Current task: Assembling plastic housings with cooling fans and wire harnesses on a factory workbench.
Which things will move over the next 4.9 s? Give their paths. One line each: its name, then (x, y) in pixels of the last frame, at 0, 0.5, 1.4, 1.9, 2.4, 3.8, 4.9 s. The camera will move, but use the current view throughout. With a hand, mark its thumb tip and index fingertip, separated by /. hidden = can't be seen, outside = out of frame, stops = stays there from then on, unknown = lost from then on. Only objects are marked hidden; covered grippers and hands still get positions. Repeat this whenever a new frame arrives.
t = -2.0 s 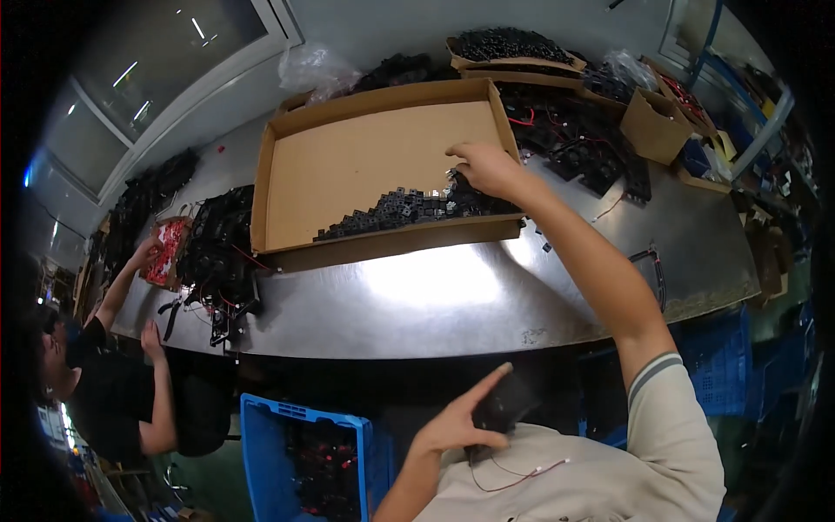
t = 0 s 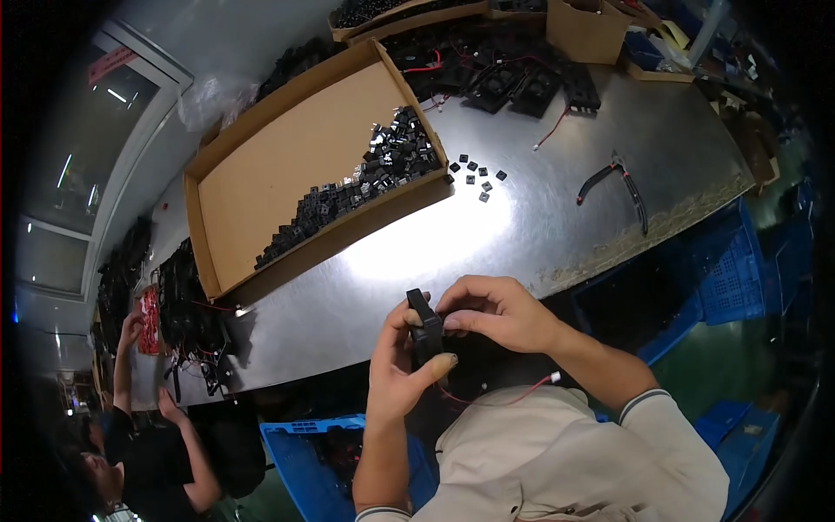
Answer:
black plastic fan housing with wires: (425, 333) (427, 299) (430, 288) (434, 290) (430, 286) (438, 288) (437, 290)
left hand: (451, 361)/(419, 311) (438, 331)/(425, 283) (441, 310)/(425, 261) (444, 315)/(430, 261) (440, 313)/(427, 259) (444, 313)/(433, 259) (449, 319)/(429, 266)
right hand: (451, 324)/(438, 310) (461, 245)/(440, 254) (463, 279)/(457, 271) (465, 278)/(463, 270) (460, 285)/(457, 277) (467, 283)/(467, 276) (467, 282)/(459, 275)

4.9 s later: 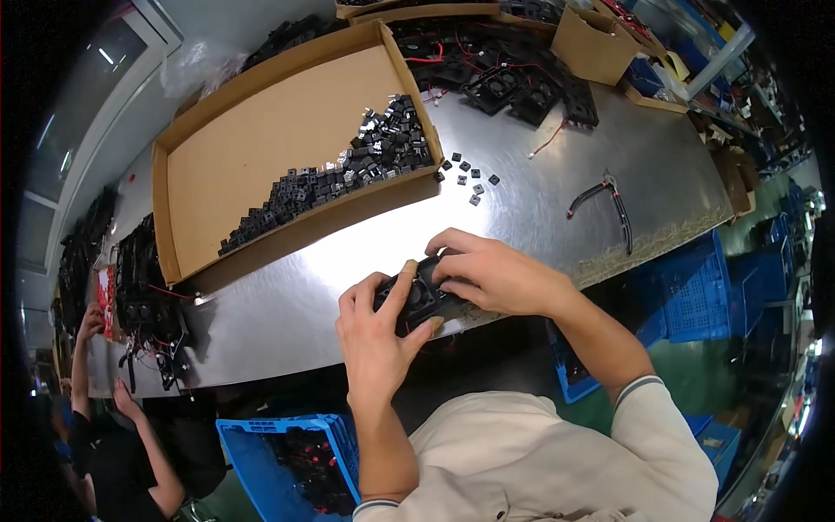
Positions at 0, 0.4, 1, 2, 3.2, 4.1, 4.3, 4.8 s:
black plastic fan housing with wires: (416, 294) (416, 299) (432, 266) (432, 278) (431, 298) stops
left hand: (426, 325)/(410, 267) (422, 328)/(411, 273) (449, 288)/(437, 236) (438, 306)/(422, 254) (431, 327)/(425, 272) (436, 325)/(424, 267) stops
right hand: (449, 287)/(442, 280) (430, 292)/(411, 267) outside/(293, 506) (350, 521)/(343, 510) (454, 292)/(447, 278) (466, 288)/(459, 279) stops

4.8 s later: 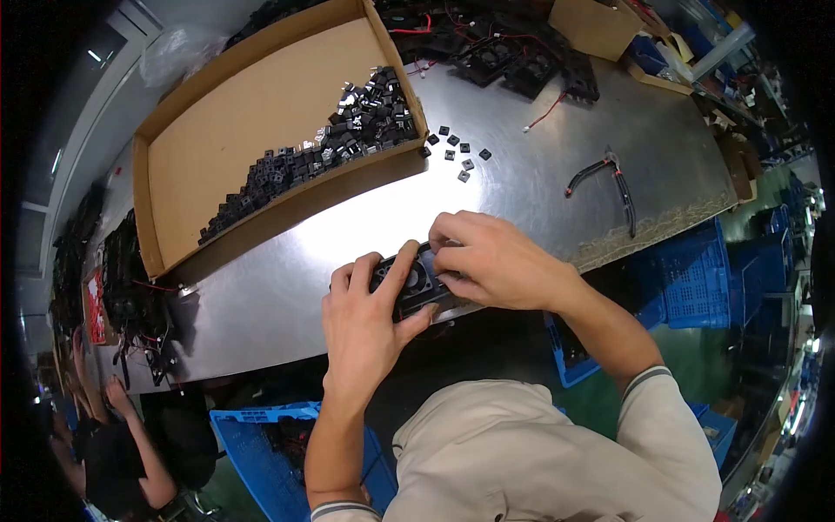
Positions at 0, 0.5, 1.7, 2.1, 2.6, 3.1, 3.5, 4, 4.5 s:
black plastic fan housing with wires: (414, 279) (416, 280) (411, 277) (413, 282) (414, 279) (417, 272) (414, 271) (425, 264) (419, 268)
black-handled cutting pliers: (608, 170) (608, 170) (608, 170) (608, 170) (595, 176) (515, 195) (427, 242) (530, 211) (526, 211)
left hand: (421, 309)/(411, 246) (421, 309)/(410, 249) (419, 309)/(410, 246) (415, 313)/(403, 252) (425, 308)/(405, 251) (425, 303)/(409, 244) (427, 303)/(410, 246) (450, 290)/(427, 230) (433, 297)/(417, 239)
right hand: (452, 278)/(451, 266) (465, 208)/(451, 186) (451, 291)/(445, 278) (478, 292)/(470, 259) (626, 215)/(587, 169) (515, 224)/(492, 177) (430, 303)/(399, 210) (570, 155)/(486, 154) (597, 147)/(484, 140)

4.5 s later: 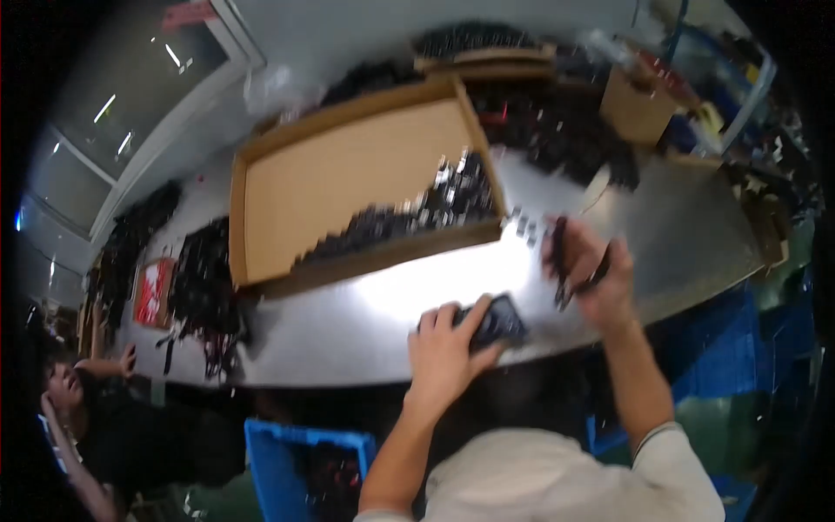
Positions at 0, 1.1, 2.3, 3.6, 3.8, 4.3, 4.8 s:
black-handled cutting pliers: (571, 278) (537, 306) (536, 310) (536, 315) (525, 324) (522, 302) (524, 308)
left hand: (491, 349)/(484, 299) (481, 356)/(477, 303) (482, 352)/(477, 302) (483, 352)/(479, 299) (475, 339)/(487, 285) (478, 344)/(490, 298) (490, 355)/(478, 300)
right hand: (623, 227)/(543, 222) (600, 269)/(510, 303) (599, 281)/(512, 289) (603, 285)/(516, 296) (571, 305)/(502, 342) (571, 252)/(490, 298) (584, 272)/(500, 279)

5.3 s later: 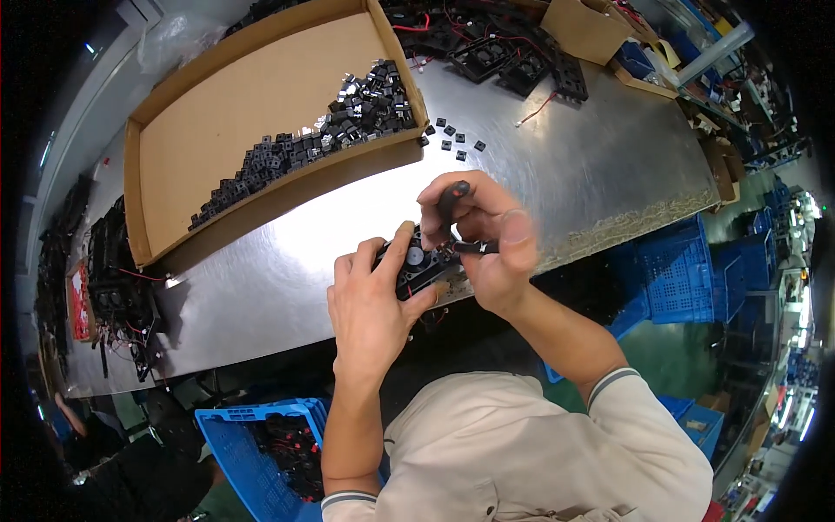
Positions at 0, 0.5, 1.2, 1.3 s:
black-handled cutting pliers: (458, 239) (445, 230) (486, 220) (484, 220)
right hand: (523, 207)/(420, 201) (508, 199)/(415, 219) (594, 159)/(459, 161) (595, 162)/(457, 160)

